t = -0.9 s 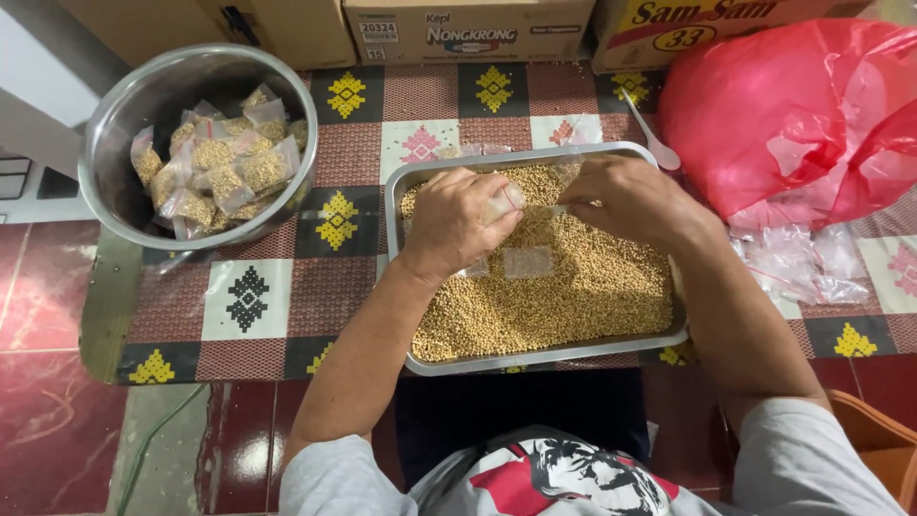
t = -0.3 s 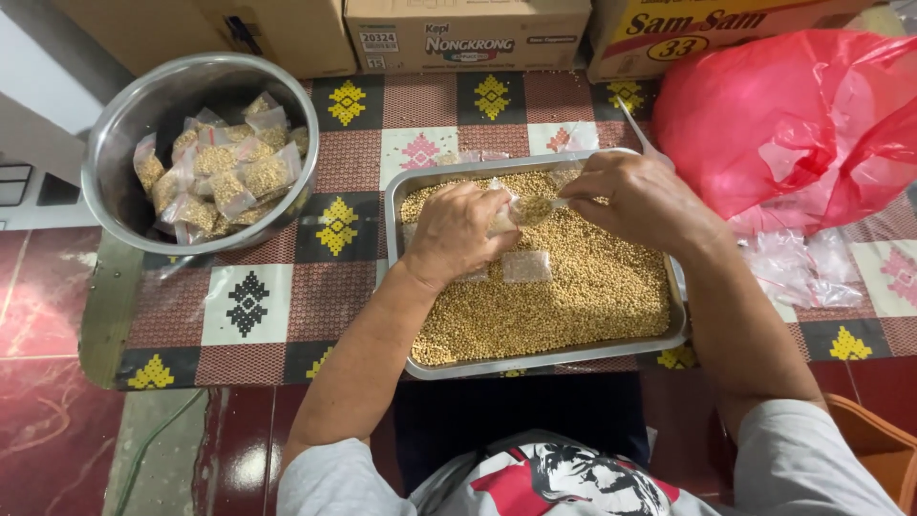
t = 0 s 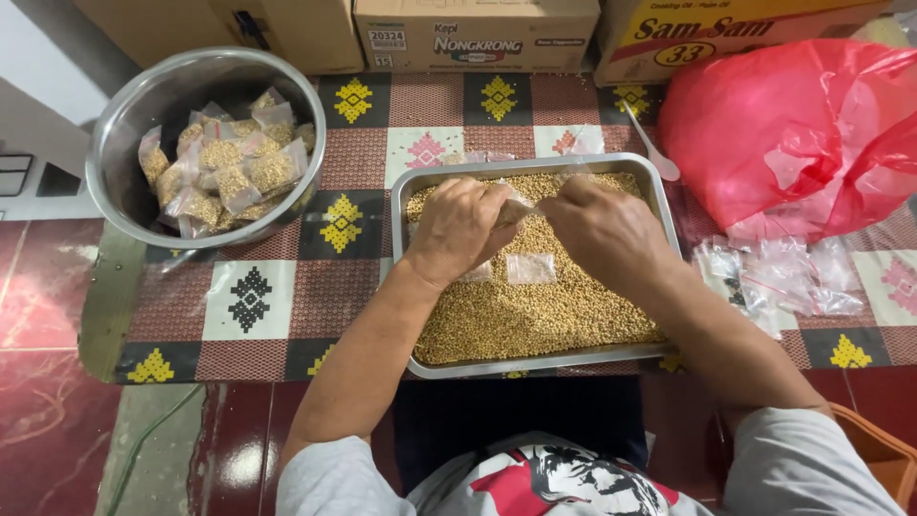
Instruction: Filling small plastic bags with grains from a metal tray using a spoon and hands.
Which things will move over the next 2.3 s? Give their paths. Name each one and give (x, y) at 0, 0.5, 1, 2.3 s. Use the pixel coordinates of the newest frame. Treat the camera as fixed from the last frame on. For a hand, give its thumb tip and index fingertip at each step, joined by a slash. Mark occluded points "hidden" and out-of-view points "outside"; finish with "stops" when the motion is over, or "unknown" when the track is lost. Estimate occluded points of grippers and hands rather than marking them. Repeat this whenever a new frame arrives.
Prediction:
white plastic spoon: (524, 209) (550, 181) (545, 233) (545, 234)
left hand: (518, 226)/(502, 208) (510, 212)/(503, 189) (532, 226)/(528, 207) (529, 220)/(528, 224)
right hand: (555, 226)/(550, 220) (587, 191)/(590, 184) (543, 222)/(537, 210) (536, 215)/(529, 217)

